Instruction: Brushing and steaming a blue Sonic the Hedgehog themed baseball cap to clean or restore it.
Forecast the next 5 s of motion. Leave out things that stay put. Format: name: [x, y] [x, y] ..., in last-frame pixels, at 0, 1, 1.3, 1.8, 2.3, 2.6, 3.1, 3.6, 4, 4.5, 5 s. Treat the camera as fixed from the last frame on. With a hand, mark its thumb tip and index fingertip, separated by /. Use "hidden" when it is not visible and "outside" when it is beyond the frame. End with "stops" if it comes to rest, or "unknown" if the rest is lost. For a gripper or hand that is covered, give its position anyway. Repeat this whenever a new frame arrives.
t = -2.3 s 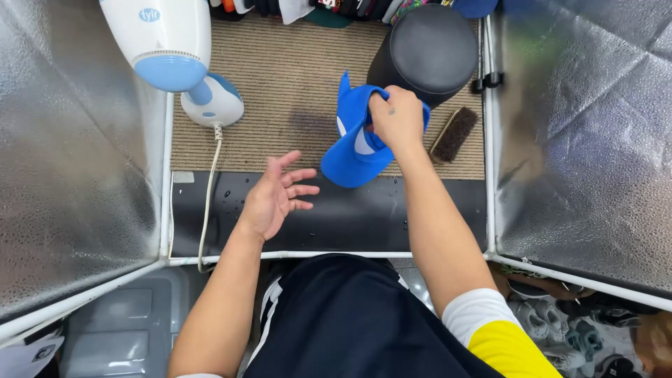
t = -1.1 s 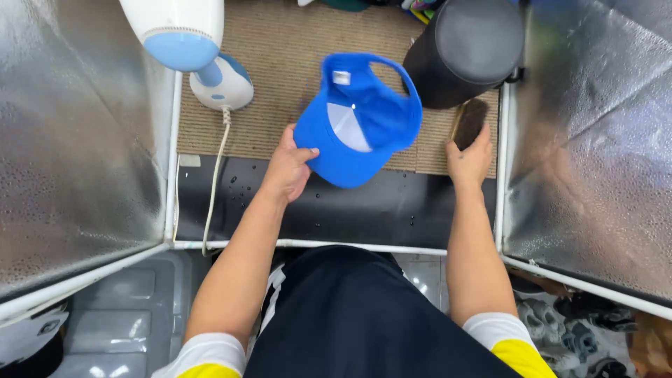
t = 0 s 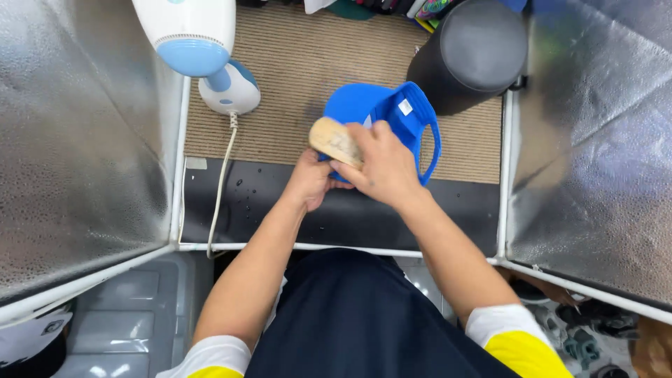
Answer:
blue baseball cap: [380, 126] [370, 134] [369, 133] [369, 139] [363, 142] [360, 136] stops
wooden bristle brush: [338, 143] [325, 139] [322, 135] [333, 120] [379, 90] [371, 96] [358, 88] [332, 128] [356, 79] [352, 77] [330, 125]
left hand: [349, 158]/[341, 140] [336, 162]/[326, 146] [335, 161]/[326, 149] [335, 164]/[328, 151] [329, 164]/[323, 153] stops
right hand: [334, 166]/[346, 129] [331, 161]/[319, 144] [329, 155]/[316, 137] [340, 146]/[340, 116] [371, 114]/[382, 82] [361, 125]/[387, 84] [356, 111]/[377, 84] [342, 149]/[341, 117] [351, 106]/[375, 71] [343, 104]/[370, 74] [336, 149]/[338, 115]

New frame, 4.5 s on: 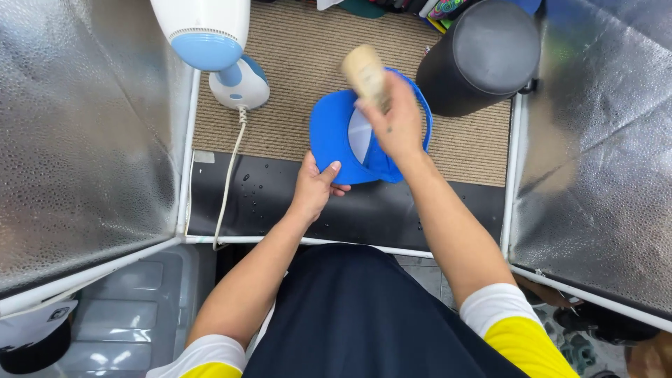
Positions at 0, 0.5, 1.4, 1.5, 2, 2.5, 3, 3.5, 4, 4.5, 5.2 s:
wooden bristle brush: [368, 78] [342, 124] [392, 87] [357, 121] [376, 83] [356, 77] [341, 113] [343, 149] [343, 126] [372, 83] [340, 149]
right hand: [353, 103]/[381, 74] [345, 148]/[347, 114] [378, 106]/[406, 80] [354, 141]/[366, 107] [364, 109]/[392, 77] [352, 104]/[368, 75] [346, 136]/[353, 103] [346, 172]/[345, 137] [344, 149]/[355, 113] [360, 108]/[386, 78] [345, 165]/[344, 135]

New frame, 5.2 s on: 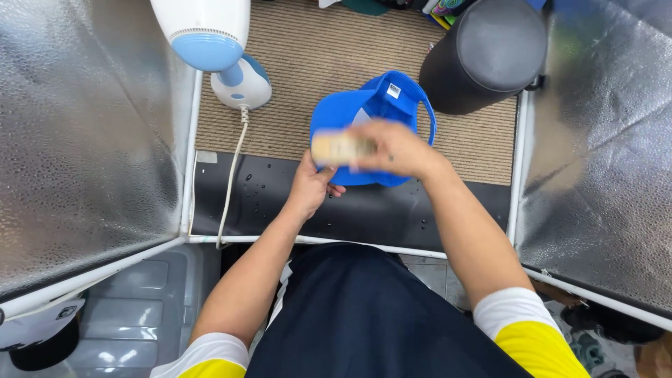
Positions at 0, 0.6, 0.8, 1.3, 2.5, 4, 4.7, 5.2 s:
blue baseball cap: [372, 126] [371, 131] [371, 124] [370, 132] [347, 123] [343, 97] [350, 101] [352, 101]
wooden bristle brush: [342, 148] [339, 118] [330, 156] [343, 95] [418, 132] [417, 127] [368, 166] [387, 155]
left hand: [333, 162]/[328, 152] [335, 160]/[329, 155] [335, 166]/[335, 161] [337, 161]/[331, 154] [324, 129]/[316, 133] [329, 135]/[330, 131] [335, 139]/[337, 137] [334, 136]/[337, 134]
right hand: [348, 165]/[346, 134] [341, 138]/[347, 106] [339, 173]/[333, 136] [340, 124]/[357, 89] [407, 153]/[433, 126] [404, 141]/[429, 127] [365, 187]/[375, 155] [381, 177]/[400, 149]

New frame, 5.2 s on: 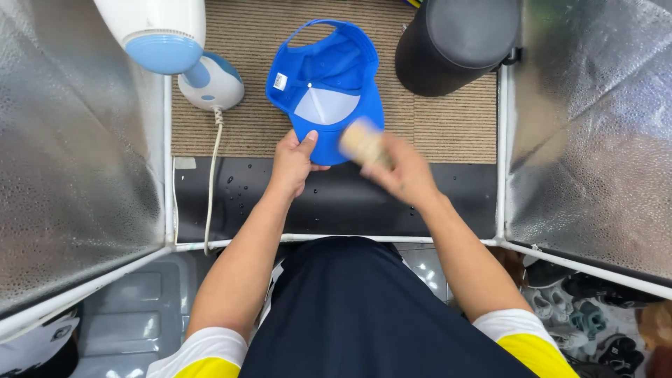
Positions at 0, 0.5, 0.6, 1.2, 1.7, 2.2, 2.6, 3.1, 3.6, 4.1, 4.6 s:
blue baseball cap: [326, 92] [319, 90] [320, 91] [318, 87] [317, 93] [326, 95] [327, 95] [326, 94] [329, 95] [338, 100] [347, 108]
wooden bristle brush: [366, 145] [390, 127] [358, 157] [359, 156] [366, 152] [378, 116] [366, 142] [359, 163] [356, 160] [386, 128] [330, 142]
left hand: [310, 130]/[314, 128] [305, 130]/[309, 128] [305, 131]/[309, 128] [305, 130]/[308, 124] [303, 132]/[306, 127] [313, 134]/[316, 131] [310, 133]/[311, 130] [312, 135]/[314, 133] [314, 136]/[318, 136] [322, 142]/[326, 140] [323, 154]/[327, 148]
right hand: [362, 167]/[379, 137] [378, 149]/[402, 123] [353, 175]/[366, 145] [356, 178]/[367, 144] [361, 175]/[377, 143] [368, 139]/[392, 110] [364, 161]/[380, 135] [357, 182]/[368, 150] [357, 180]/[370, 148] [377, 150]/[400, 124] [331, 142]/[336, 135]

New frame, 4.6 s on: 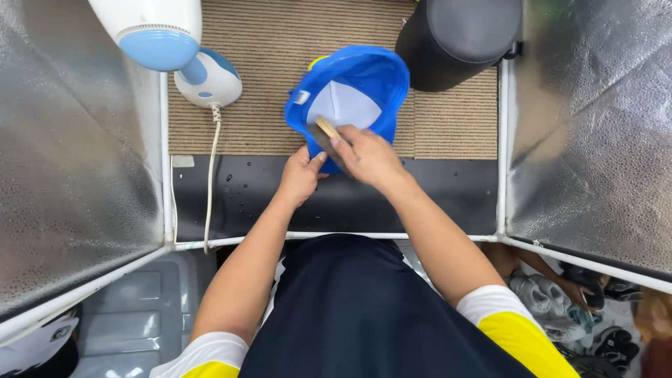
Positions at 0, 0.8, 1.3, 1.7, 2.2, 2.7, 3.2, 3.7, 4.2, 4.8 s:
blue baseball cap: [348, 105] [350, 107] [353, 111] [354, 109] [355, 106] [352, 110] [348, 109] [352, 114] [351, 118] [338, 85]
wooden bristle brush: [331, 140] [348, 129] [329, 135] [333, 135] [339, 121] [340, 113] [330, 128] [365, 127] [358, 124] [381, 120]
left hand: [323, 151]/[327, 145] [320, 147]/[323, 142] [323, 151]/[327, 147] [319, 150]/[322, 147] [321, 146]/[325, 146] [319, 145]/[323, 144] [319, 151]/[323, 147] [319, 151]/[323, 152] [311, 151]/[315, 150] [297, 80]/[295, 68]
right hand: [332, 139]/[336, 132] [350, 141]/[351, 127] [338, 136]/[336, 123] [342, 136]/[338, 124] [349, 144]/[348, 132] [355, 134]/[355, 123] [339, 136]/[338, 125] [366, 147]/[370, 133] [362, 137]/[369, 129] [382, 129]/[390, 111]

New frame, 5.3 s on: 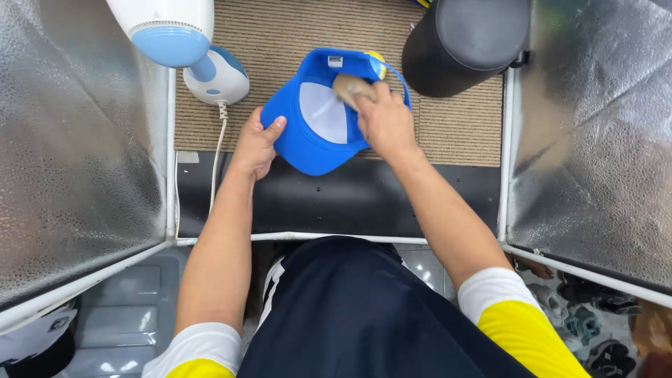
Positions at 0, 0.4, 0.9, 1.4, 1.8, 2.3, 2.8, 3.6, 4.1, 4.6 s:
blue baseball cap: [334, 111] [330, 112] [331, 112] [346, 103] [346, 97] [345, 98] [337, 100] [339, 104] stops
wooden bristle brush: [355, 92] [331, 127] [329, 121] [351, 99] [383, 115] [386, 108] [391, 124] [380, 118] [387, 113] [381, 111]
left hand: [284, 114]/[282, 108] [294, 117]/[290, 117] [293, 119]/[290, 120] [309, 114]/[306, 115] [307, 88]/[300, 68] [309, 122]/[304, 110] [298, 122]/[294, 114] stops
right hand: [362, 117]/[357, 100] [343, 149]/[335, 132] [342, 146]/[337, 128] [350, 126]/[355, 99] [378, 129]/[387, 108] [379, 130]/[389, 103] [383, 146]/[396, 122] [371, 141]/[380, 115] [376, 139]/[384, 112] [375, 131]/[382, 103]

